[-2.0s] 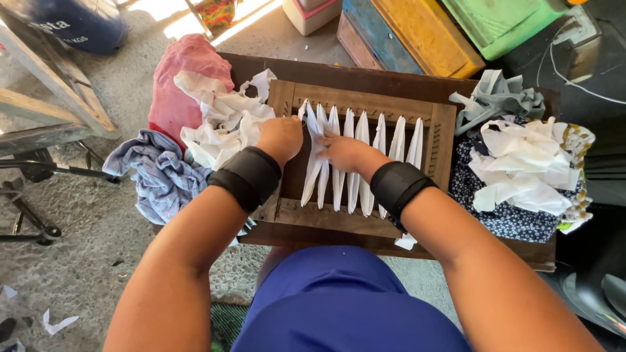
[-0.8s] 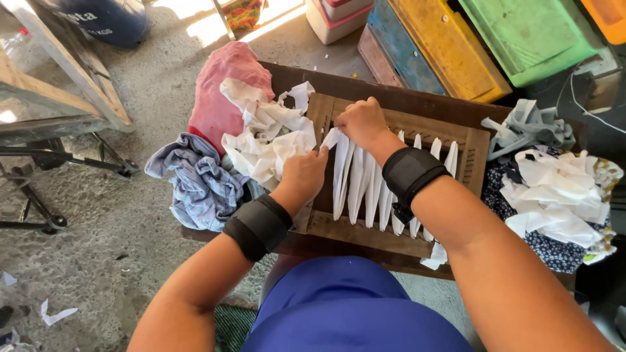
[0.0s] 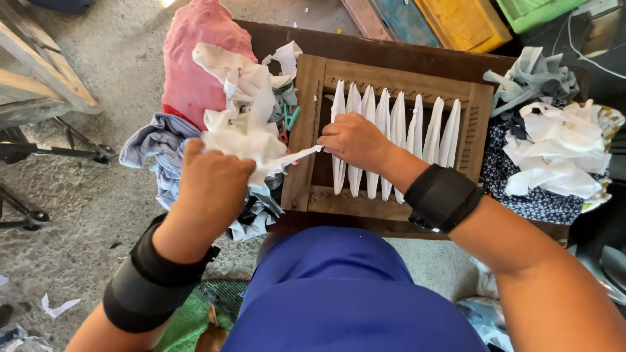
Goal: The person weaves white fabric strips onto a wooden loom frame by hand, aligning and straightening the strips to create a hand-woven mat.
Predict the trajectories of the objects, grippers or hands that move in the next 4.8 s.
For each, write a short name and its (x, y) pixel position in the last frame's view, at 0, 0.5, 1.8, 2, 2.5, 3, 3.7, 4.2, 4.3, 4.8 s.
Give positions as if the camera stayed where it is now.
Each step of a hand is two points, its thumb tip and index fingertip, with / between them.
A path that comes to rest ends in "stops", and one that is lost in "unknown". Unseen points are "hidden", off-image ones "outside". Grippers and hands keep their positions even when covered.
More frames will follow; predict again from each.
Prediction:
long white fabric strip: (289, 159) (263, 139) (282, 163) (285, 165) (288, 148) (291, 149) (291, 148) stops
left hand: (235, 177)/(241, 182) (136, 105)/(124, 69) (316, 199)/(323, 189) (316, 202)/(324, 193) (321, 220)/(319, 210) (315, 214)/(311, 205) (320, 208)/(312, 207) (321, 211)/(313, 200) (318, 211)/(311, 201) (300, 202)/(295, 196)
right hand: (327, 151)/(324, 146) (336, 169)/(344, 164) (332, 193)/(325, 186) (334, 181)/(320, 175) (335, 186)/(332, 185) (326, 184)/(334, 181) (325, 184)/(331, 184) (344, 198)/(339, 186) (342, 195)/(341, 184) (324, 188)/(336, 181)

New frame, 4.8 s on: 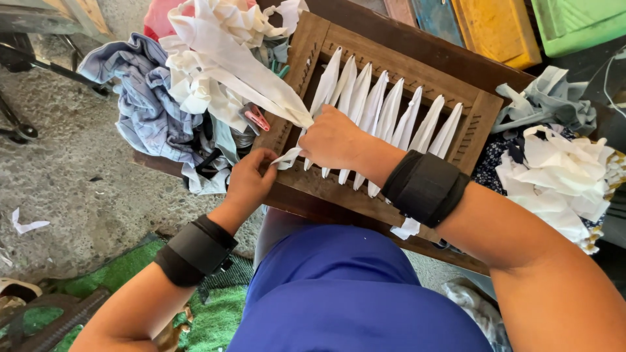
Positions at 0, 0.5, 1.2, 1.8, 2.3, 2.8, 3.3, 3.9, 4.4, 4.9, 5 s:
long white fabric strip: (287, 104) (284, 101) (284, 101) (289, 109) (313, 96) (335, 100) (323, 103) (351, 109) (390, 127) (402, 171) (401, 168)
left hand: (276, 165)/(273, 158) (278, 178)/(279, 172) (275, 163)/(272, 153) (275, 156)/(274, 153) (291, 135)/(308, 112) (289, 69)/(292, 62) (238, 45)/(236, 4) (315, 140)/(321, 137) (365, 104)/(370, 98) (385, 160)/(400, 151) (381, 154)/(388, 153)
right hand: (304, 156)/(319, 154) (306, 161)/(311, 159) (303, 167)/(304, 154) (309, 161)/(322, 163) (357, 172)/(366, 170) (364, 166)/(375, 168) (372, 161)/(377, 152) (417, 179)/(421, 177) (417, 196)/(421, 194) (442, 215)/(446, 206) (442, 216)/(447, 210)

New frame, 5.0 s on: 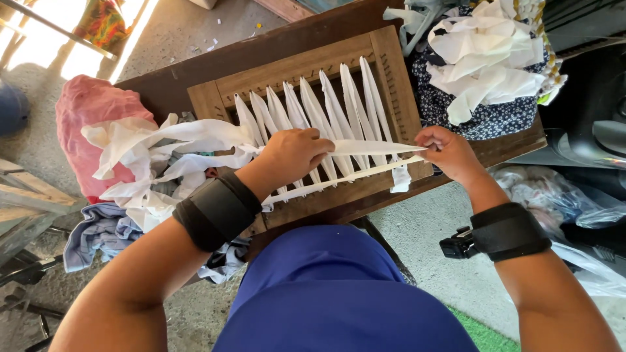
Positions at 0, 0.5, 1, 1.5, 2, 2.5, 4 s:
long white fabric strip: (352, 148) (338, 157) (311, 160) (263, 144) (237, 136) (255, 141) (238, 157)
left hand: (324, 157)/(329, 151) (306, 161)/(311, 161) (277, 164)/(279, 162) (198, 112)/(201, 100) (290, 183)/(283, 178) (275, 161)/(274, 167) (257, 204)/(256, 209)
right hand: (417, 152)/(416, 144) (409, 154)/(414, 148) (413, 143)/(413, 139) (286, 165)/(298, 159) (258, 147)/(263, 144) (252, 140)/(238, 123) (267, 200)/(277, 192)

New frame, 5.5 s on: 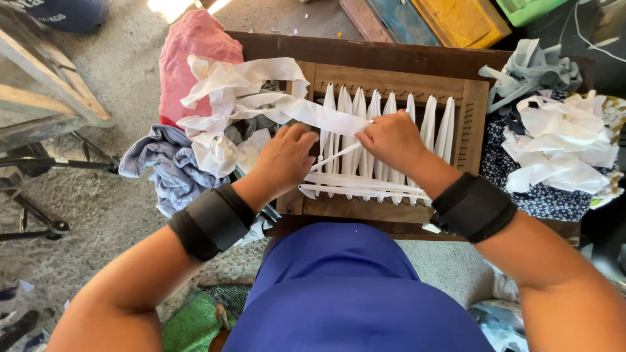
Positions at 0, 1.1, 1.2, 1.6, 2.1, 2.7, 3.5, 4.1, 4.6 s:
long white fabric strip: (331, 120) (429, 116) (448, 133) (455, 166) (437, 174) (421, 168) (369, 91) (322, 118) (307, 137)
left hand: (312, 160)/(314, 141) (422, 93)/(443, 85) (437, 113)/(451, 105) (452, 154)/(446, 150) (421, 168)/(419, 164) (398, 156)/(396, 155) (327, 63)/(332, 48) (318, 141)/(315, 136) (315, 153)/(314, 158)
right hand: (356, 139)/(371, 143) (435, 167)/(432, 163) (456, 166)/(453, 160) (466, 183)/(466, 173) (466, 188)/(470, 184) (473, 187)/(477, 187) (389, 148)/(392, 142) (319, 125)/(319, 125) (310, 133)/(298, 130)

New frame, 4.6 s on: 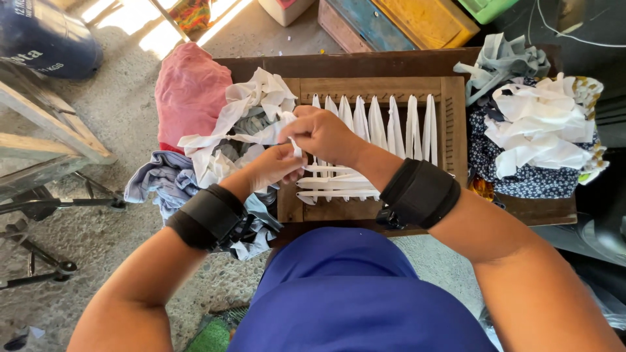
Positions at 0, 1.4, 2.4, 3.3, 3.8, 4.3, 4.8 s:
long white fabric strip: (293, 145) (305, 150) (323, 136) (409, 134) (393, 131) (396, 140) (399, 130)
left hand: (304, 160)/(304, 165) (299, 174)/(291, 173) (293, 168)/(291, 166) (402, 134)/(401, 126) (469, 159)/(459, 155) (450, 161)/(448, 161) (489, 163)/(493, 157)
right hand: (295, 141)/(283, 139) (323, 161)/(328, 160) (356, 151)/(357, 155) (415, 162)/(411, 152) (465, 173)/(465, 168) (483, 174)/(485, 171) (469, 169)/(470, 167)

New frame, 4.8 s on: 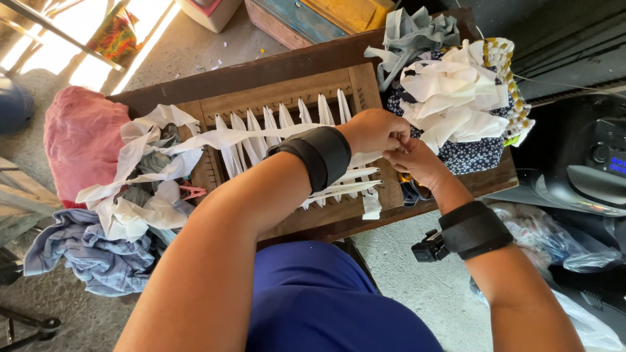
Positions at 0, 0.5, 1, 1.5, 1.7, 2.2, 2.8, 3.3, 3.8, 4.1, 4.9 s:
long white fabric strip: (303, 130) (307, 133) (313, 137) (350, 154) (313, 143) (204, 138) (184, 171) (205, 177) (222, 172) (239, 174) (252, 159)
left hand: (398, 147)/(401, 140) (387, 151)/(386, 146) (375, 154)/(376, 157) (334, 153)/(332, 150) (291, 151)/(292, 142) (130, 93)/(133, 83) (229, 184)/(230, 180) (214, 189)/(211, 189) (211, 186)/(207, 184) (202, 178)/(203, 169) (157, 125)/(179, 124)
right hand: (385, 155)/(387, 153) (381, 156)/(384, 156) (378, 160)/(384, 155) (379, 147)/(379, 144) (337, 149)/(335, 137) (242, 173)/(246, 170) (181, 187)/(184, 184) (209, 189)/(216, 180) (248, 185)/(251, 178) (271, 184)/(280, 174) (316, 166)/(315, 171)

